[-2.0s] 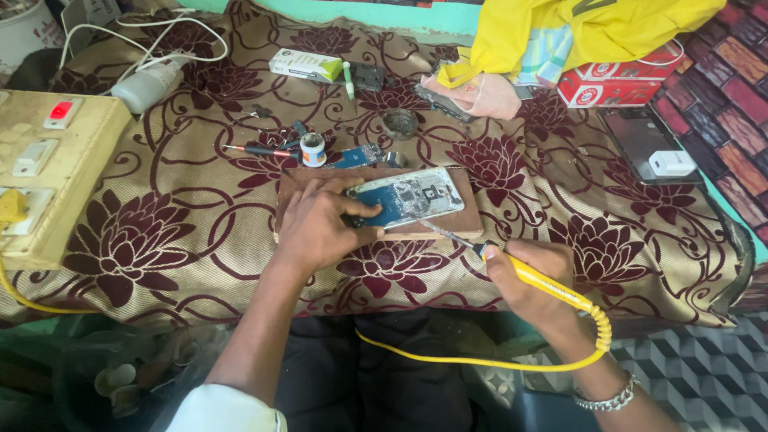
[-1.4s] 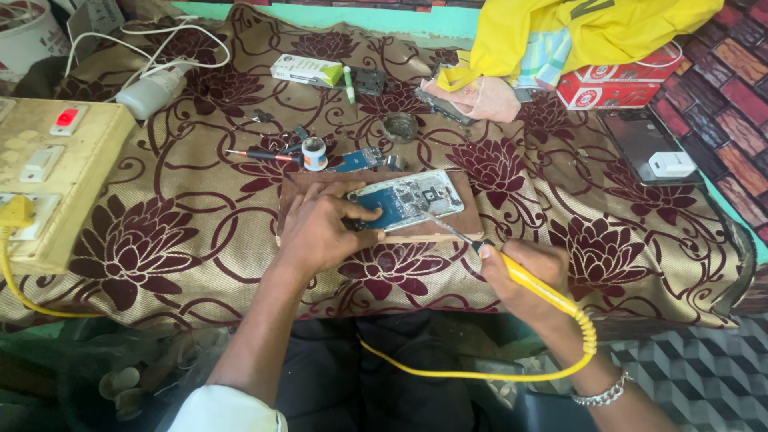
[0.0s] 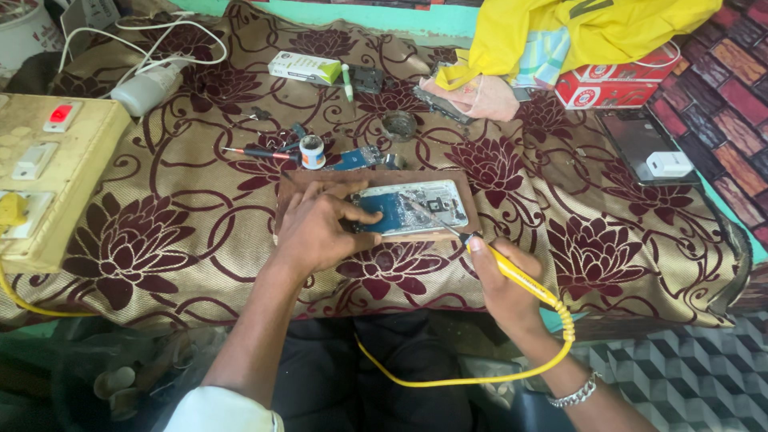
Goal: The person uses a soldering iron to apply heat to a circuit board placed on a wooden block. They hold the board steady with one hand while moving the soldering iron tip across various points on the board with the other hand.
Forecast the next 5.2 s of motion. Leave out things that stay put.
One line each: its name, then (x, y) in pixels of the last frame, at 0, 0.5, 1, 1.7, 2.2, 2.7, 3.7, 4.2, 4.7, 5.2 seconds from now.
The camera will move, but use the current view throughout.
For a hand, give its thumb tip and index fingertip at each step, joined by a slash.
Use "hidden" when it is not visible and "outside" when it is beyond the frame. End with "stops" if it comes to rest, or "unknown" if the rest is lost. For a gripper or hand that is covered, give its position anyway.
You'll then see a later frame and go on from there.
yellow soldering iron: (498, 260) (512, 254) (515, 274) (502, 279) (494, 280) (502, 265) (491, 278) (477, 267) (489, 263) (480, 267)
opened phone with blue circuit board: (409, 208) (408, 207) (404, 200) stops
right hand: (476, 243)/(494, 275) (494, 238)/(502, 269) (492, 256)/(498, 270) (479, 261)/(507, 282) (472, 263)/(499, 282) (478, 255)/(489, 269) (462, 269)/(478, 271) (448, 270)/(463, 257) (460, 261)/(470, 258) (450, 266)/(465, 262)

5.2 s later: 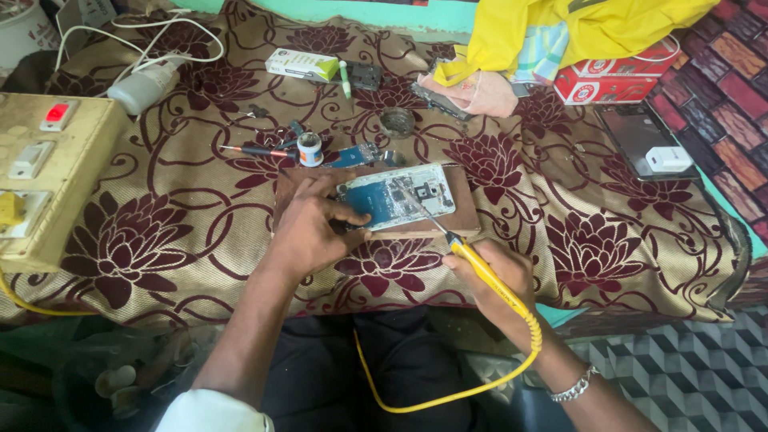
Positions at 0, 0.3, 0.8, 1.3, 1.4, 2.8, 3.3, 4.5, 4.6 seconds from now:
yellow soldering iron: (476, 264) (474, 266) (516, 262) (511, 266) (510, 266) (520, 253) stops
right hand: (447, 263)/(461, 260) (448, 261)/(462, 261) (487, 248)/(496, 256) (488, 254)/(491, 259) (488, 256)/(489, 259) (502, 236)/(504, 265) (503, 230)/(502, 264) (505, 231)/(503, 256) (504, 231)/(502, 256)

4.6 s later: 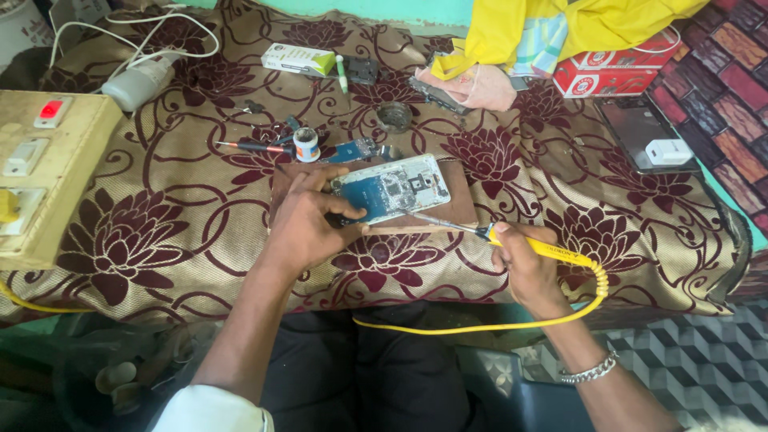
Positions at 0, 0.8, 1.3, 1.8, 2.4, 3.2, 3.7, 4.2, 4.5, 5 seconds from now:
yellow soldering iron: (523, 244) (515, 241) (518, 238) (515, 241) (511, 248) (516, 251) (511, 255) (511, 253) (509, 246) (500, 239)
right hand: (503, 226)/(501, 252) (495, 223)/(490, 250) (502, 219)/(500, 250) (498, 223)/(495, 252) (493, 230)/(488, 255) (498, 231)/(498, 262) (492, 236)/(485, 258) (493, 233)/(502, 263) (492, 234)/(488, 257) (484, 229)/(479, 251)

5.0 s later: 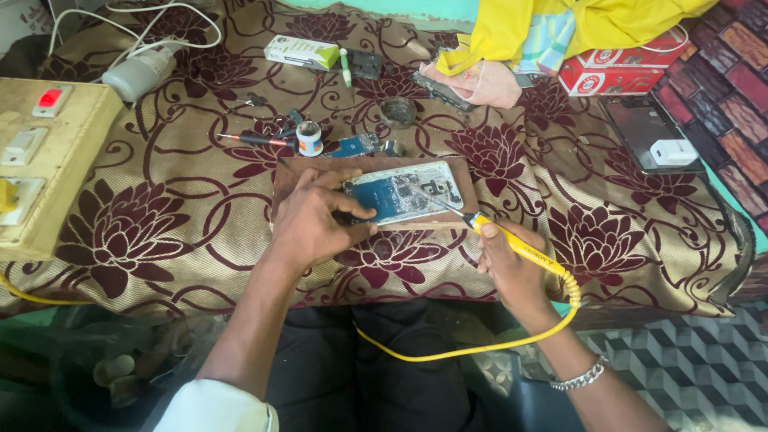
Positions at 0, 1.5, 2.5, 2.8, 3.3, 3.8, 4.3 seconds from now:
yellow soldering iron: (504, 236) (532, 244) (524, 242) (541, 235) (519, 232) (522, 231) (537, 239)
right hand: (488, 227)/(483, 249) (515, 229)/(506, 254) (508, 225)/(504, 248) (531, 211)/(525, 246) (502, 216)/(493, 238) (508, 213)/(504, 243) (522, 221)/(528, 251)

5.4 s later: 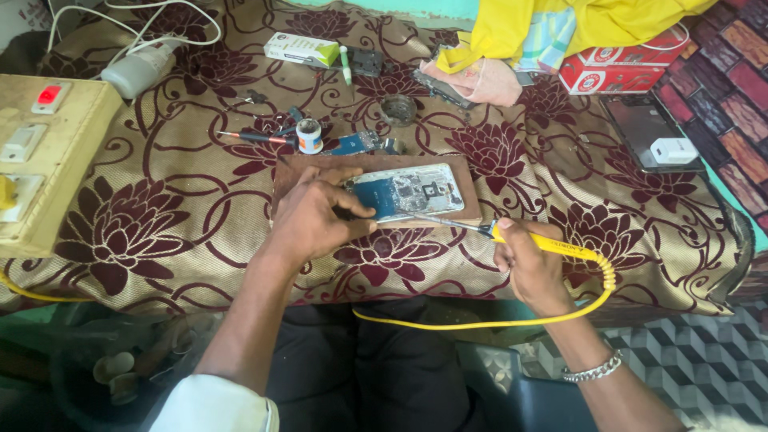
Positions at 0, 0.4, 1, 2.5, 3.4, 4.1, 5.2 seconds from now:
yellow soldering iron: (528, 239) (528, 241) (528, 240) (529, 244) (515, 231) (523, 227) (536, 238)
right hand: (509, 222)/(509, 249) (511, 224)/(501, 245) (511, 225)/(507, 250) (511, 225)/(510, 252) (498, 212)/(490, 238) (513, 204)/(501, 239) (519, 220)/(512, 247)

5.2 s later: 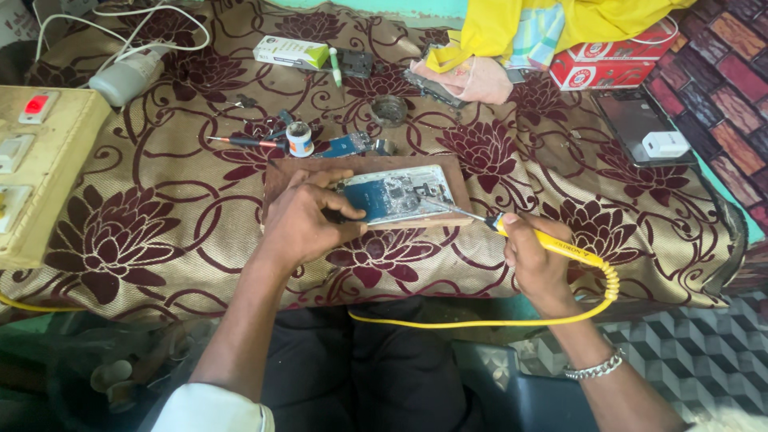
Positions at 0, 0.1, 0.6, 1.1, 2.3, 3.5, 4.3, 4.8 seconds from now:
yellow soldering iron: (530, 236) (530, 237) (524, 238) (514, 239) (507, 235) (528, 241) (527, 237) (515, 248)
right hand: (513, 218)/(508, 246) (512, 218)/(504, 241) (506, 218)/(504, 248) (496, 220)/(504, 249) (486, 218)/(480, 242) (507, 221)/(501, 247) (511, 218)/(507, 242) (491, 229)/(496, 251)

